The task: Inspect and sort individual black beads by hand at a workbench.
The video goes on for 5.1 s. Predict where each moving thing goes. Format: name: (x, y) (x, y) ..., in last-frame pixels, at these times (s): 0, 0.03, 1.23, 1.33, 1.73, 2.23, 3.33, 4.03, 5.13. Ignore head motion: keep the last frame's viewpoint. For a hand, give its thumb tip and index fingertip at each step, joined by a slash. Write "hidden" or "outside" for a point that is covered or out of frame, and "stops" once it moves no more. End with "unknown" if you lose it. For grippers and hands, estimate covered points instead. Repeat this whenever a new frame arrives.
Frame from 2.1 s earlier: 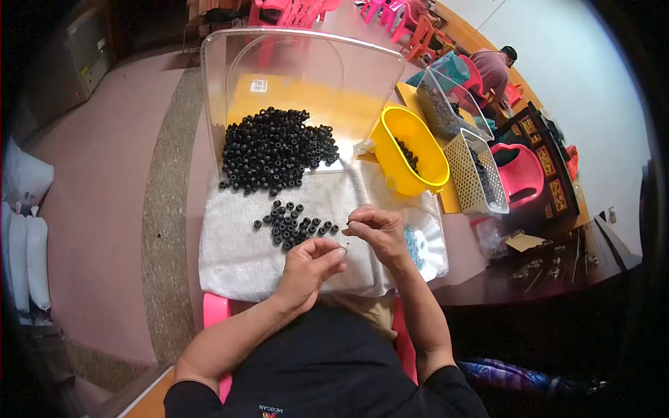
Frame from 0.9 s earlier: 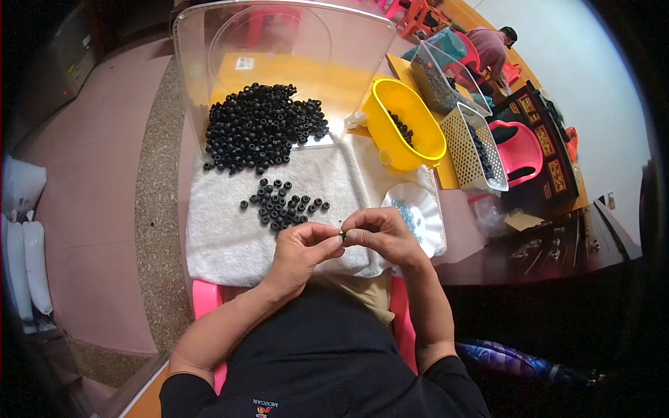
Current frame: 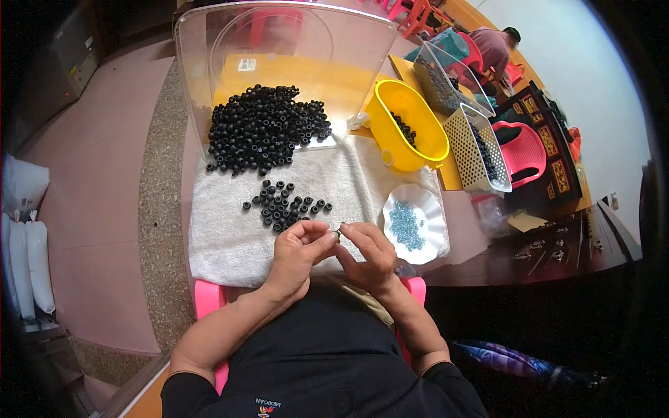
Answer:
black bead: (338, 233) (338, 233) (440, 137) hidden hidden hidden hidden hidden hidden
black bead: hidden hidden hidden hidden hidden hidden (327, 170) (343, 245) (350, 257)
left hand: (331, 234)/(326, 228) (331, 235)/(326, 228) (343, 243)/(341, 236) (341, 243)/(339, 235) (342, 245)/(341, 240) (345, 245)/(344, 240) (337, 234)/(336, 231) (339, 246)/(341, 239) (341, 255)/(340, 246)
right hand: (337, 244)/(345, 227) (336, 244)/(345, 227) (440, 142)/(445, 134) (437, 142)/(440, 134) (402, 157)/(402, 151) (327, 156)/(326, 143) (331, 177)/(332, 170) (345, 253)/(347, 242) (344, 267)/(348, 249)

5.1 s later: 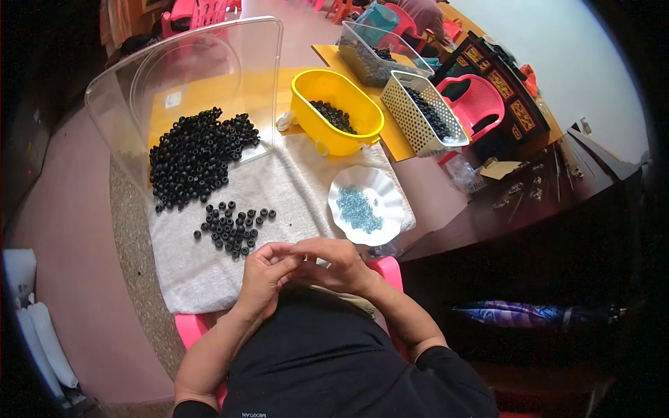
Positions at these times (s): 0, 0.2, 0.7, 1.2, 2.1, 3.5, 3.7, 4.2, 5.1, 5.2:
left hand: (295, 257)/(294, 248) (296, 254)/(295, 246) (300, 257)/(299, 250) (301, 259)/(301, 252) (298, 257)/(296, 249) (301, 258)/(299, 253) (300, 257)/(299, 253) (306, 263)/(306, 255) stops
right hand: (301, 269)/(297, 251) (306, 262)/(302, 245) (306, 266)/(304, 250) (309, 268)/(304, 250) (309, 262)/(309, 248) (382, 188)/(376, 180) (374, 194)/(370, 188) (319, 264)/(316, 259) stops

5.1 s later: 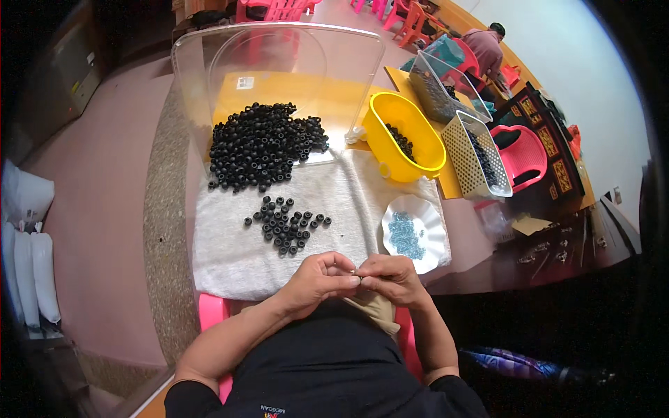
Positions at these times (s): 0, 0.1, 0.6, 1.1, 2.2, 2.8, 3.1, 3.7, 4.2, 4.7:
black bead: (359, 276) (358, 275) (342, 252) hidden hidden hidden hidden hidden hidden hidden
left hand: (353, 277)/(353, 269) (352, 275)/(352, 268) (336, 251)/(335, 247) (337, 251)/(336, 248) (339, 251)/(336, 248) (339, 252)/(337, 249) (339, 250)/(337, 247) (335, 246)/(334, 244) (340, 254)/(345, 239) (342, 258)/(348, 244)
right hand: (362, 280)/(358, 274) (362, 278)/(357, 272) (346, 231)/(343, 226) (316, 157)/(313, 150) (318, 167)/(320, 159) (314, 154)/(315, 150) (314, 156)/(318, 154) (342, 207)/(335, 202) (343, 239)/(342, 234) (350, 244)/(341, 234)

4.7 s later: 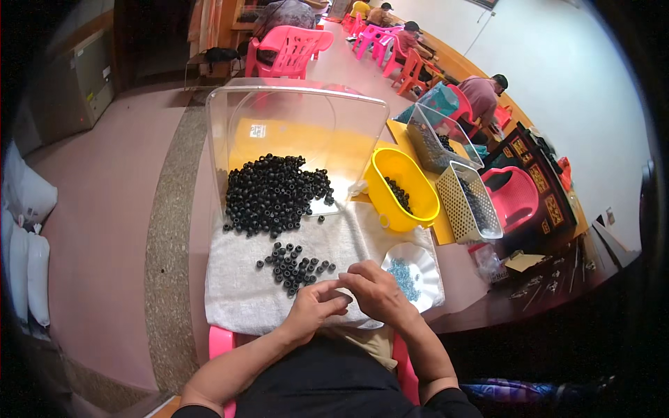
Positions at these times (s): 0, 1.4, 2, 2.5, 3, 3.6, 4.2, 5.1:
black bead: hidden (351, 296) (352, 306) (347, 297) (347, 296) (347, 297) (420, 201) hidden
black bead: (321, 219) (321, 219) (321, 219) (321, 219) (321, 219) (321, 219) (321, 219) (328, 234)
left hand: (345, 299)/(350, 286) (347, 302)/(346, 290) (351, 313)/(344, 298) (345, 303)/(337, 293) (343, 299)/(334, 294) (342, 299)/(335, 295) (346, 299)/(341, 296) (336, 287)/(332, 285)
right hand: (353, 287)/(345, 278) (357, 296)/(353, 291) (359, 306)/(354, 304) (354, 301)/(353, 296) (347, 304)/(353, 291) (347, 305)/(353, 293) (422, 209)/(427, 199) (330, 241)/(330, 233)

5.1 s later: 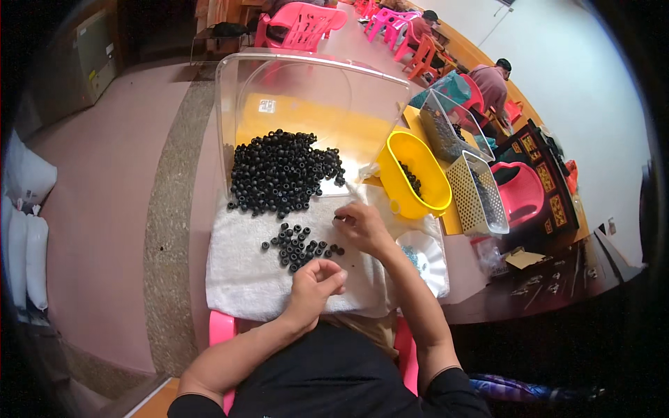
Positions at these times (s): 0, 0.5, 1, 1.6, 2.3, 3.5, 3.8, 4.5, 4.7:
black bead: (338, 217) (349, 274) (355, 285) (357, 284) hidden hidden hidden (367, 297) (365, 296)
left hand: (344, 274)/(340, 271) (343, 275)/(339, 267) (349, 286)/(345, 276) (348, 284)/(343, 277) (351, 289)/(345, 284) (350, 289)/(346, 286) (350, 289)/(346, 286) (357, 296)/(357, 290) (356, 294)/(357, 289)
right hand: (339, 224)/(340, 216) (352, 283)/(353, 268) (356, 296)/(353, 279) (355, 296)/(362, 283) (430, 286)/(424, 279) (429, 283)/(424, 279) (431, 281)/(428, 274) (369, 299)/(365, 292) (367, 300)/(365, 294)

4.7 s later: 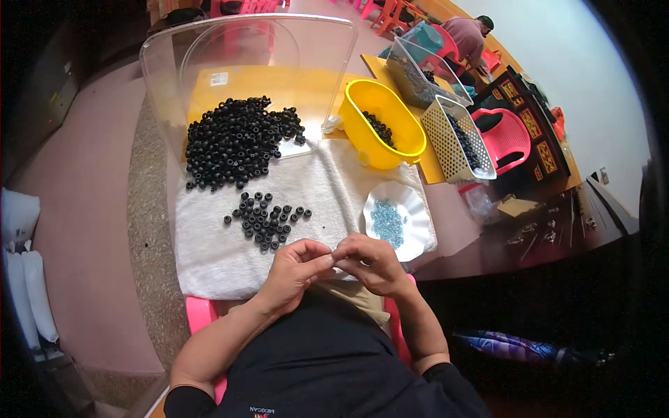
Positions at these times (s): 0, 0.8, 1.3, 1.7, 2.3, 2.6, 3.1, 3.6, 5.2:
black bead: (333, 259) (339, 262) (322, 241) hidden hidden hidden hidden hidden hidden
left hand: (328, 258)/(329, 252) (334, 264)/(333, 259) (315, 240)/(316, 233) (313, 239)/(313, 233) unknown
right hand: (341, 263)/(338, 257) (343, 271)/(339, 261) (326, 203)/(322, 199) (290, 149)/(284, 138) (278, 139)/(281, 132) (283, 140)/(283, 132) (286, 137)/(287, 134) (296, 165)/(298, 168) (323, 233)/(323, 225)

